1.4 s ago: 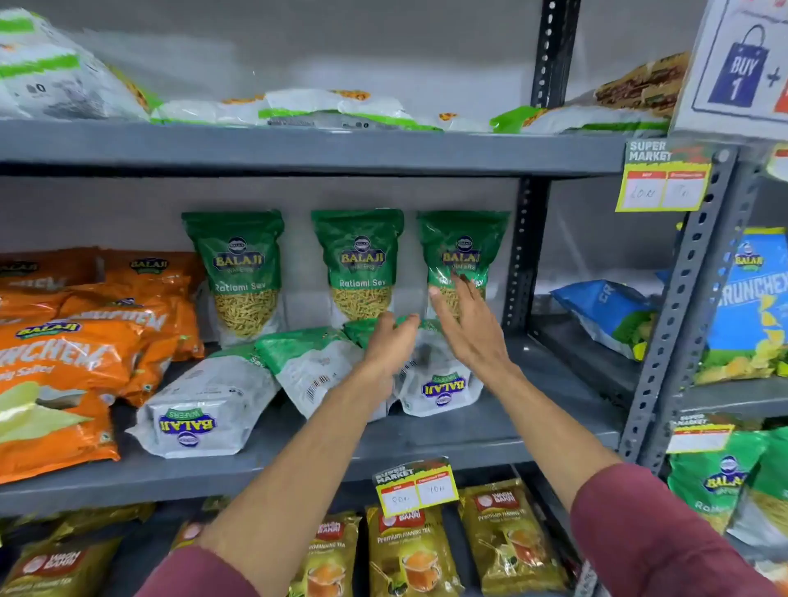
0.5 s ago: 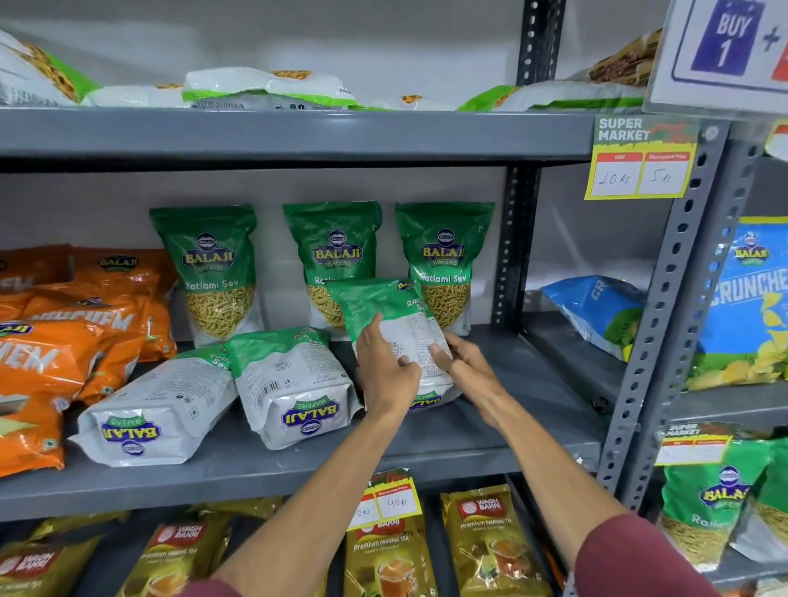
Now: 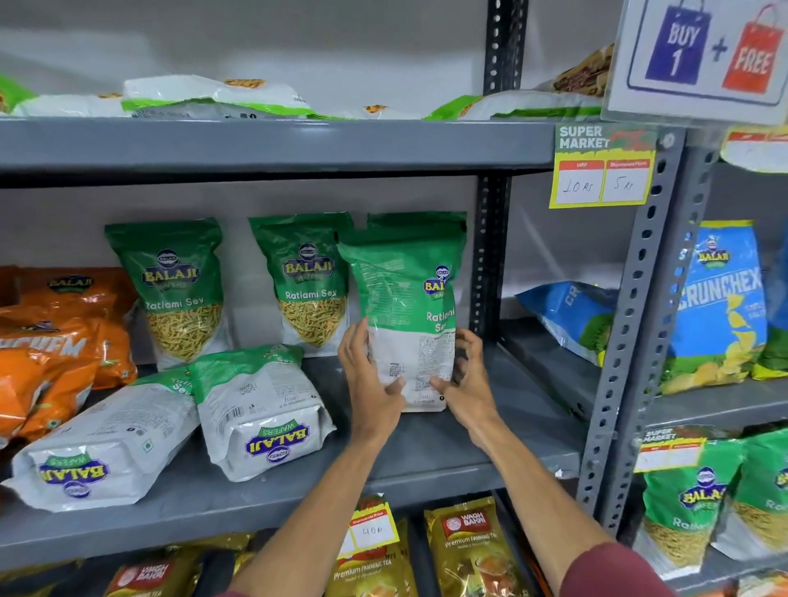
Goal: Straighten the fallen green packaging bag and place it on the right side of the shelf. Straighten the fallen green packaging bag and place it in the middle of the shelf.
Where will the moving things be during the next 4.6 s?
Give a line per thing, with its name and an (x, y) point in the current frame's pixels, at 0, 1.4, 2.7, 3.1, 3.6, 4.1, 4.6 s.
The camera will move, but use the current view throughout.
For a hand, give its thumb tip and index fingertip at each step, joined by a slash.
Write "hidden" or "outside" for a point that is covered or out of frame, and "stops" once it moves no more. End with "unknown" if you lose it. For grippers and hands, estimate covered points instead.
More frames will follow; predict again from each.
green Balaji Ratlami Sev bag: (405, 315) (430, 316) (468, 332) stops
green Balaji Ratlami Sev bag: (260, 410) (260, 410) (260, 410) (260, 410) (261, 390) (297, 326) (304, 328)
left hand: (407, 383)/(373, 320) (376, 355)/(378, 360) (419, 389)/(406, 370) (226, 393)/(192, 393) (239, 416)/(221, 398) (266, 411)/(253, 360) (278, 383)/(270, 374)
right hand: (433, 388)/(450, 335) (453, 341)/(465, 341) (482, 371)/(512, 339) (353, 354)/(346, 359) (302, 395)/(299, 395) (322, 403)/(337, 360) (295, 406)/(333, 372)

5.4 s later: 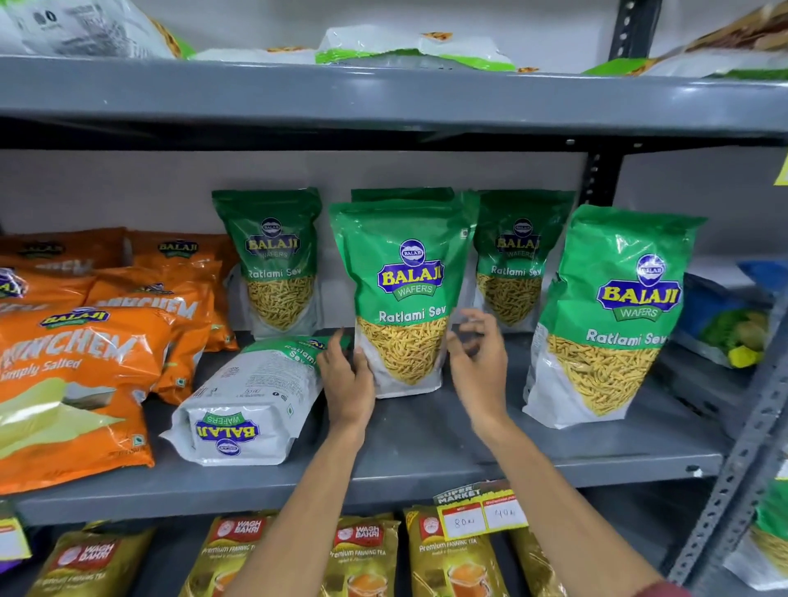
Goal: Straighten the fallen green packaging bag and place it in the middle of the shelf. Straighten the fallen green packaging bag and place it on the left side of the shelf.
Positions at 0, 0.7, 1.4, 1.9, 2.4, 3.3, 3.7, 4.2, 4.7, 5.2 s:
green Balaji Ratlami Sev bag: (404, 298) (421, 301) (435, 318) stops
green Balaji Ratlami Sev bag: (252, 400) (252, 400) (252, 400) (250, 399) (266, 343) (253, 302) (256, 296) (266, 295) (253, 312) (237, 324)
left hand: (356, 350)/(349, 337) (370, 368)/(366, 353) (344, 355)/(342, 334) (237, 355)/(231, 367) (238, 353)/(226, 322) (245, 344)/(239, 342) (219, 322)/(227, 324) (219, 336)/(241, 336) (199, 359)/(227, 362) (178, 380)/(199, 368)
right hand: (454, 337)/(454, 317) (466, 352)/(453, 349) (442, 381)/(443, 335) (288, 353)/(309, 381) (273, 368)/(290, 350) (240, 400)/(268, 350) (244, 363)/(241, 350) (301, 344)/(306, 338) (293, 368)/(304, 354) (280, 390)/(299, 366)

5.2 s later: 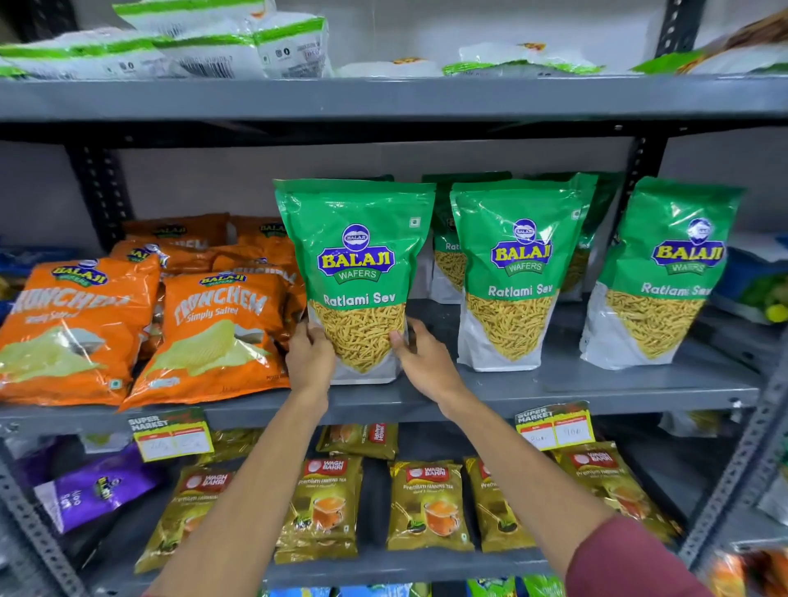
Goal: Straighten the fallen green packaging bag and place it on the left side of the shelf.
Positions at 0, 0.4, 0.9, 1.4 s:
left hand: (313, 324)/(322, 318) (440, 308)/(437, 287) (479, 323)/(461, 308) (494, 323)/(462, 296)
right hand: (392, 331)/(398, 317) (534, 298)/(537, 285) (541, 312)/(542, 302) (595, 314)/(605, 294)

